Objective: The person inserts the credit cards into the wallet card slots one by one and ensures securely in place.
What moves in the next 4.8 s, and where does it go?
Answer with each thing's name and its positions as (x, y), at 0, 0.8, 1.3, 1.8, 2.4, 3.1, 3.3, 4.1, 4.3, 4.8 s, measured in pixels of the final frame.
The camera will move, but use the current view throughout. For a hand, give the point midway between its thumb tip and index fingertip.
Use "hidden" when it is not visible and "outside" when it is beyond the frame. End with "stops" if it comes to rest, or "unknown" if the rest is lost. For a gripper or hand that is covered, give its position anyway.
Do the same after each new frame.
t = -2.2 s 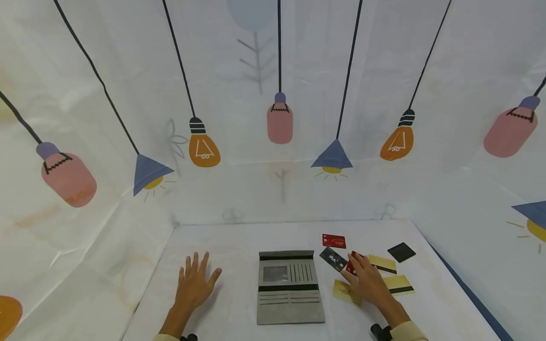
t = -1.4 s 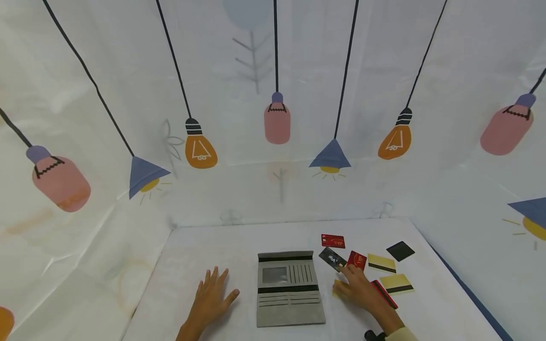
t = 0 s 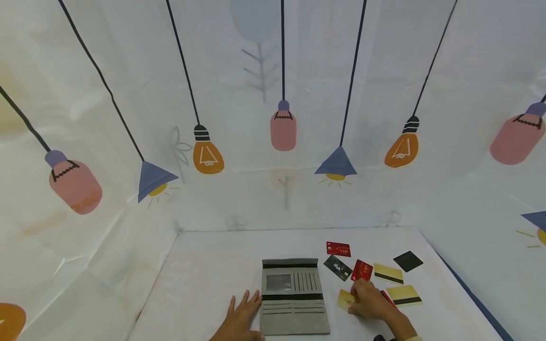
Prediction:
gold VIP card: (349, 301) (349, 302) (345, 296) (325, 281) (301, 281) (281, 282) (282, 283) (282, 287) stops
right hand: (353, 308) (354, 301) (353, 298) (334, 285) (308, 282) (288, 285) (288, 287) stops

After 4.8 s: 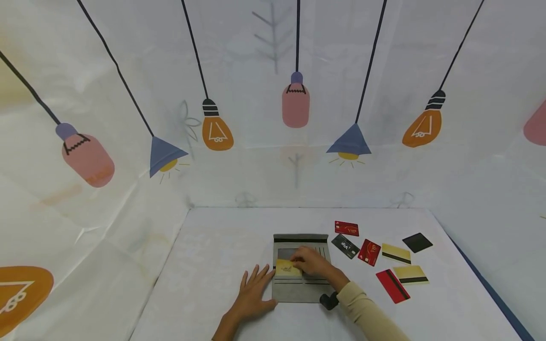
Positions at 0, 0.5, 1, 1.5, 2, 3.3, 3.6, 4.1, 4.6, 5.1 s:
right hand: (293, 267) (291, 267) (291, 272) (292, 276) (292, 278) (290, 280) (291, 279) (292, 276) stops

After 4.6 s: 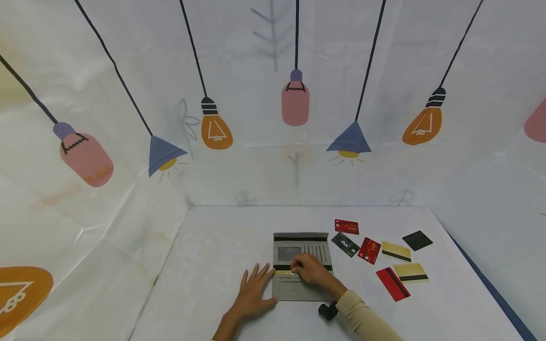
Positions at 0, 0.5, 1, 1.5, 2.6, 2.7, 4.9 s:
right hand: (293, 274) (293, 273) (294, 273) (293, 273) (377, 272) (382, 273) unknown

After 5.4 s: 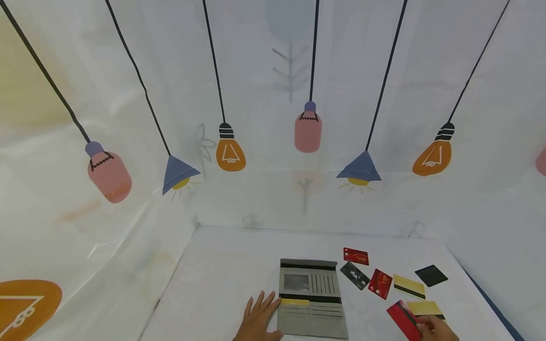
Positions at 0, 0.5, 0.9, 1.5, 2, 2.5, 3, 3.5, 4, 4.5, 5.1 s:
red card with black stripe: hidden (392, 312) (361, 294) (315, 285) (300, 287) (294, 290) (289, 291) (292, 293) (296, 297) (296, 299) (294, 303)

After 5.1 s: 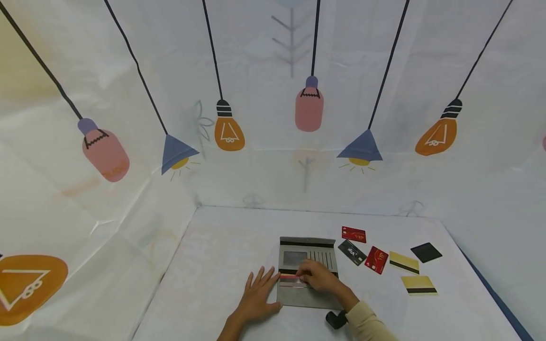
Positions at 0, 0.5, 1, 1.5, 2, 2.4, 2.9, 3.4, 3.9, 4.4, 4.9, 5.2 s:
right hand: (299, 281) (300, 282) (299, 285) (299, 286) (299, 287) (302, 287) (326, 278) (388, 274) (422, 284) (425, 295) (431, 294) (438, 294)

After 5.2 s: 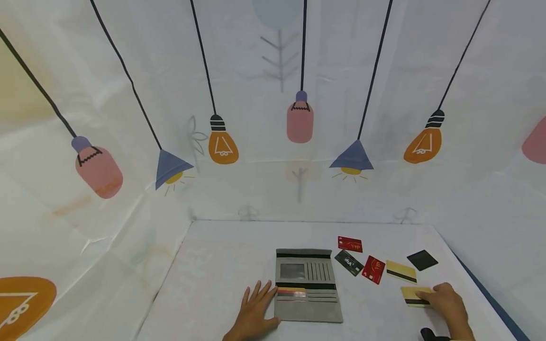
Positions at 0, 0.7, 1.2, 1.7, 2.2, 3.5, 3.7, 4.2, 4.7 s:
gold card with black stripe: (418, 296) (396, 278) (351, 265) (329, 269) (310, 272) (288, 285) (286, 285) (285, 287) (291, 289)
right hand: (437, 301) (414, 286) (366, 270) (343, 272) (323, 276) (300, 290) (298, 291) (296, 292) (301, 290)

